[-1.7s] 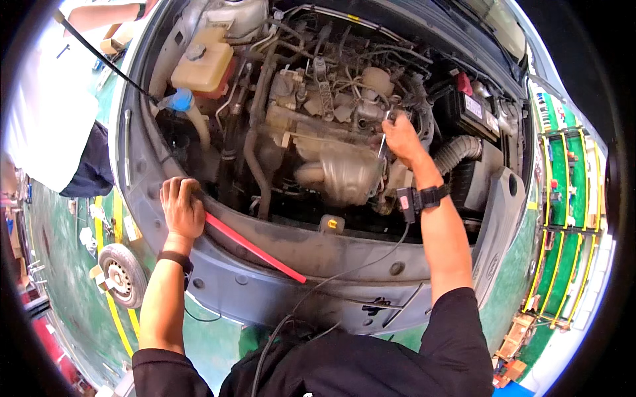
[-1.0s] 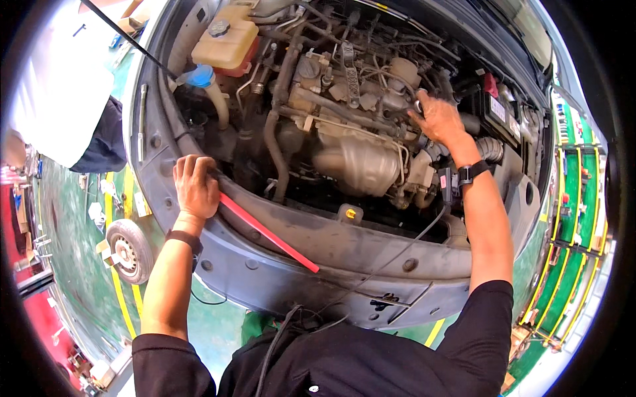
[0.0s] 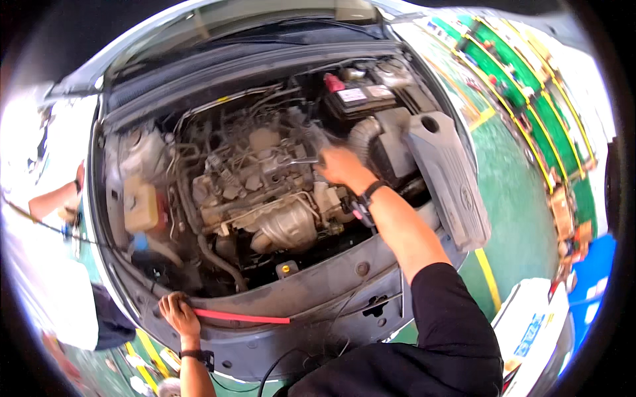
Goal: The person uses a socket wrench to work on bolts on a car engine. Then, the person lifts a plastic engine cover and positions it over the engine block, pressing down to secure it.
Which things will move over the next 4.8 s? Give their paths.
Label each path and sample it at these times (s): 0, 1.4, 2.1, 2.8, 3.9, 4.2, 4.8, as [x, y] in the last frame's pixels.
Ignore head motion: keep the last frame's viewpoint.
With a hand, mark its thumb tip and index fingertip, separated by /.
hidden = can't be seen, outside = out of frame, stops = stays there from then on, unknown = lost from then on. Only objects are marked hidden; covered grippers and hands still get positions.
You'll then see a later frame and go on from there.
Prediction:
chrome ratchet wrench with long extension and socket: [304, 161] [299, 178] [297, 156] [301, 164] [304, 169] stops
left hand: [183, 301]/[181, 299] [284, 156]/[277, 169] [278, 152]/[276, 165] [282, 156]/[276, 165] [286, 157]/[280, 167] stops
right hand: [318, 168]/[325, 157] [309, 187]/[320, 186] [316, 146]/[317, 141] [323, 165]/[324, 161] [324, 169]/[324, 164] stops

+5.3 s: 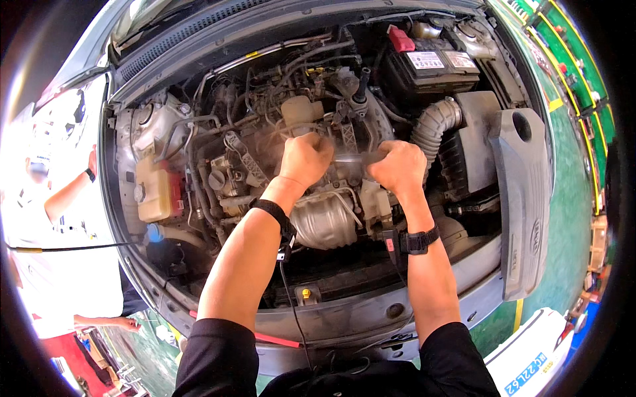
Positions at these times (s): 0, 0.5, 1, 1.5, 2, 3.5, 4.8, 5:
chrome ratchet wrench with long extension and socket: [349, 158] [349, 159] [351, 157] [352, 158] [352, 161] [309, 137] [411, 285] [404, 281]
left hand: [327, 138]/[317, 150] [324, 141]/[315, 153] [328, 143]/[323, 148] [330, 143]/[320, 150] [331, 145]/[320, 151] [176, 314]/[171, 299] [244, 385]/[235, 373] [240, 381]/[231, 370]
right hand: [378, 165]/[379, 155] [380, 165]/[379, 154] [380, 164]/[381, 156] [382, 165]/[382, 154] [379, 169]/[382, 155] [325, 141]/[324, 134] [457, 269]/[459, 264] [456, 272]/[460, 259]

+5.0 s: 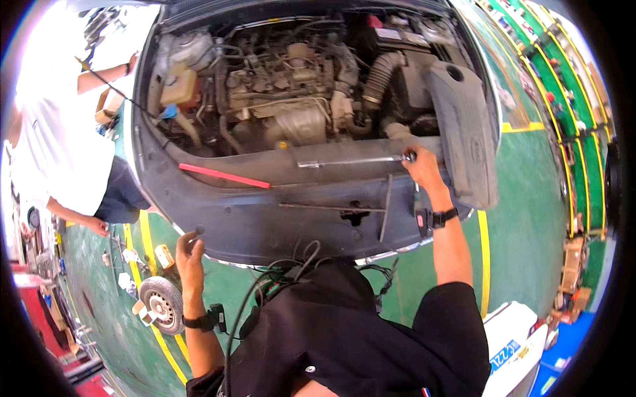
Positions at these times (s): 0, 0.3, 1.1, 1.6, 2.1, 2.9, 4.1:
black ignition coil: hidden hidden [346, 40] [322, 44] [309, 61] [301, 66] [300, 73]
left hand: [200, 242]/[195, 232] [181, 198]/[176, 193] [174, 163]/[173, 163] [172, 167]/[170, 167] stops
right hand: [406, 162]/[408, 151] [406, 162]/[407, 149] [350, 49]/[364, 41] [326, 54]/[326, 41] [320, 75]/[311, 60] [313, 69]/[309, 58] [310, 82]/[302, 69]

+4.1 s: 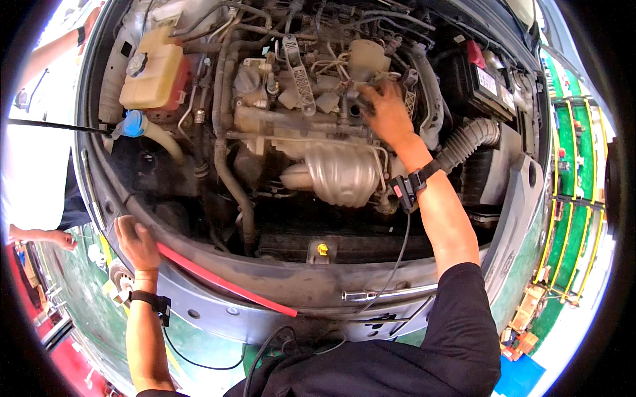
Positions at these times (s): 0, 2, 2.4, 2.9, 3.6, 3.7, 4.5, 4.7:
left hand: [138, 225]/[135, 223] [131, 224]/[128, 220] [135, 224]/[132, 220] [133, 205]/[128, 200] [141, 206]/[137, 203] [140, 209]/[137, 205] [139, 222]/[137, 219] [137, 220]/[135, 218]
right hand: [367, 109]/[363, 86] [361, 101]/[382, 99] [359, 104]/[380, 104] [517, 250]/[506, 256] [458, 295]/[457, 297] [483, 279]/[481, 278] [386, 112]/[384, 109] [387, 111]/[386, 108]

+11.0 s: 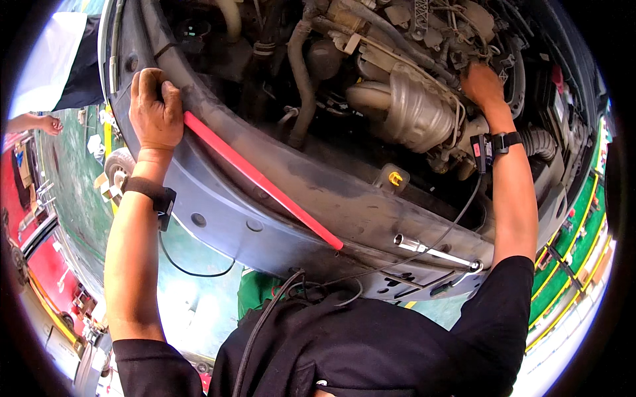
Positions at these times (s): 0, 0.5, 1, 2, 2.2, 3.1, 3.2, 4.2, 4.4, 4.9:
dark metal T-handle socket wrench: [397, 279] [397, 279] [397, 279] [397, 279] [393, 263] hidden [587, 135] [546, 101] [547, 99] [547, 90]
left hand: [167, 82]/[164, 78] [168, 81]/[166, 78] [167, 81]/[165, 77] [176, 64]/[174, 58] [178, 63]/[175, 57] [178, 75]/[175, 72] [178, 76]/[174, 74] unknown
right hand: [470, 76]/[473, 74] [468, 72]/[473, 69] [467, 72]/[470, 67] [433, 283]/[437, 283] [421, 272]/[423, 273] unknown

